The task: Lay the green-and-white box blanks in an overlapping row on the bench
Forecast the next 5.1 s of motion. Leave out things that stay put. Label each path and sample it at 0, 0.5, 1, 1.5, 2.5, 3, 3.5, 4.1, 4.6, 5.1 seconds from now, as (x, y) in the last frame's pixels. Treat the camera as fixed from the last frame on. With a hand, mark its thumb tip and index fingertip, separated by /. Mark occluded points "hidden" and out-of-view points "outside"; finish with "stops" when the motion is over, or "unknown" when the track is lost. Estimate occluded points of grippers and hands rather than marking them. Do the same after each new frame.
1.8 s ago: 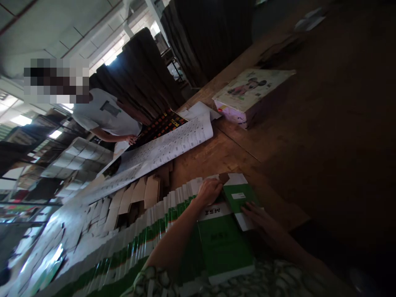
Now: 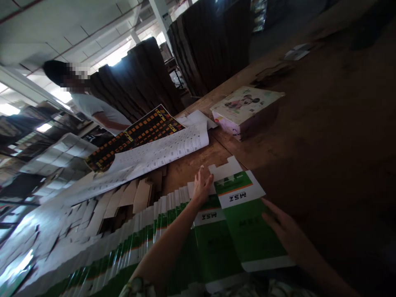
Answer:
green-and-white box blank: (249, 219) (227, 234) (226, 234) (226, 231) hidden hidden hidden hidden hidden hidden
green-and-white box blank: hidden hidden hidden hidden (231, 233) (226, 234) (227, 231) (212, 239) hidden hidden
green-and-white box blank: hidden hidden hidden hidden hidden hidden hidden (248, 217) (235, 228) (233, 230)
left hand: (211, 177)/(210, 172) (223, 191)/(224, 193) (227, 202)/(224, 193) (227, 200)/(225, 195) (225, 194)/(228, 195) (230, 198)/(227, 190) (229, 198)/(228, 190) (220, 174)/(212, 162) (228, 188)/(229, 192) (236, 198)/(232, 189)
right hand: (261, 210)/(254, 199) (279, 220)/(277, 222) (251, 230)/(240, 221) (302, 224)/(286, 203) (284, 223)/(282, 228) (253, 231)/(241, 218) (294, 226)/(281, 201) (262, 213)/(253, 198) (285, 215)/(280, 215) (260, 229)/(246, 214)

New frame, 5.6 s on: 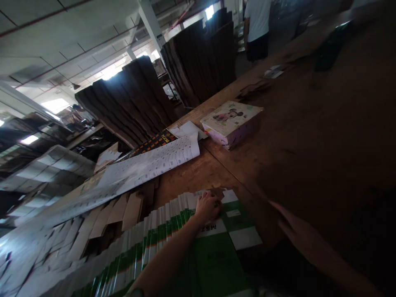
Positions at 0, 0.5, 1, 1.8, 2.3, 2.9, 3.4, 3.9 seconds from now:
green-and-white box blank: hidden (225, 241) (221, 244) (220, 246) (223, 212) hidden hidden hidden
green-and-white box blank: hidden hidden hidden hidden hidden (229, 239) (220, 254) (213, 253)
left hand: (222, 204)/(221, 206) (224, 200)/(223, 190) unknown
right hand: (282, 218)/(270, 201) (242, 240)/(234, 230) (259, 238)/(251, 230) (249, 247)/(237, 234) (296, 223)/(278, 207) (245, 239)/(237, 226) (260, 237)/(255, 233) (240, 252)/(227, 238)

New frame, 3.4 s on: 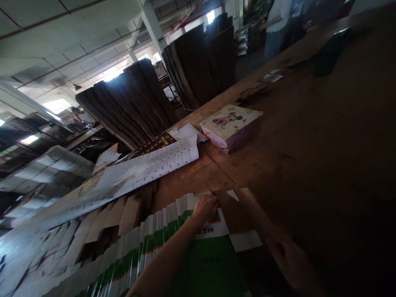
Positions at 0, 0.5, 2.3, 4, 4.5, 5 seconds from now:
left hand: (216, 201)/(219, 203) (218, 210)/(219, 204) (221, 200)/(223, 199) (207, 198)/(205, 200) (214, 208)/(217, 206) (214, 204)/(214, 207)
right hand: (264, 236)/(258, 232) (242, 248)/(230, 233) (251, 240)/(240, 231) unknown

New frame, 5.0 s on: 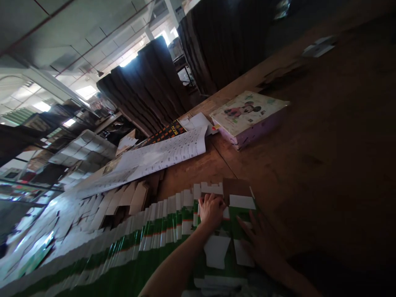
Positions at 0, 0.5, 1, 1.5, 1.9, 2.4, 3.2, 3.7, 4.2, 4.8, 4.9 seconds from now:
left hand: (224, 204)/(224, 206) (224, 204)/(223, 206) (236, 213)/(227, 203) (238, 206)/(230, 191) (230, 196)/(228, 191) (227, 198)/(230, 200) (241, 210)/(235, 191) (231, 193)/(228, 182) (229, 198)/(229, 201) (239, 206)/(234, 191) (241, 210)/(236, 192)
right hand: (241, 237)/(238, 219) (238, 233)/(237, 216) (278, 197)/(271, 190) (312, 238)/(301, 217) (254, 229)/(254, 241) (248, 226)/(245, 210) (249, 229)/(248, 213) unknown

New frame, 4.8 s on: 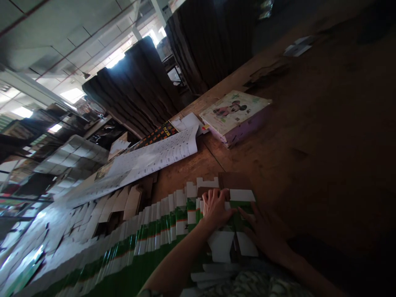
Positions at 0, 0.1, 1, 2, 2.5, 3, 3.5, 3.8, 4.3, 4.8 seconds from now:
left hand: (234, 206)/(228, 192) (236, 209)/(230, 192) (222, 200)/(223, 202) (234, 211)/(229, 191) (223, 195)/(219, 188) (219, 200)/(221, 201) (223, 202)/(223, 204) (230, 212)/(227, 192) (222, 194)/(220, 187) (221, 198)/(223, 201)
right hand: (241, 225)/(238, 208) (251, 225)/(245, 208) (293, 207)/(289, 202) (248, 227)/(243, 213) unknown

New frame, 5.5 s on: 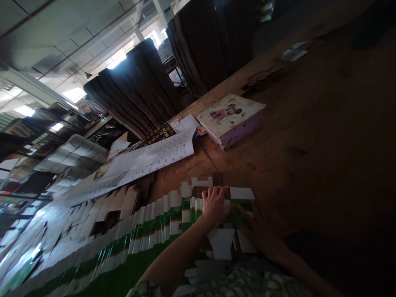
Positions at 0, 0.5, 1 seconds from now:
left hand: (232, 204)/(228, 191) (235, 200)/(228, 183) (224, 196)/(225, 198)
right hand: (239, 225)/(238, 207) (280, 214)/(269, 201) (291, 206)/(288, 201)

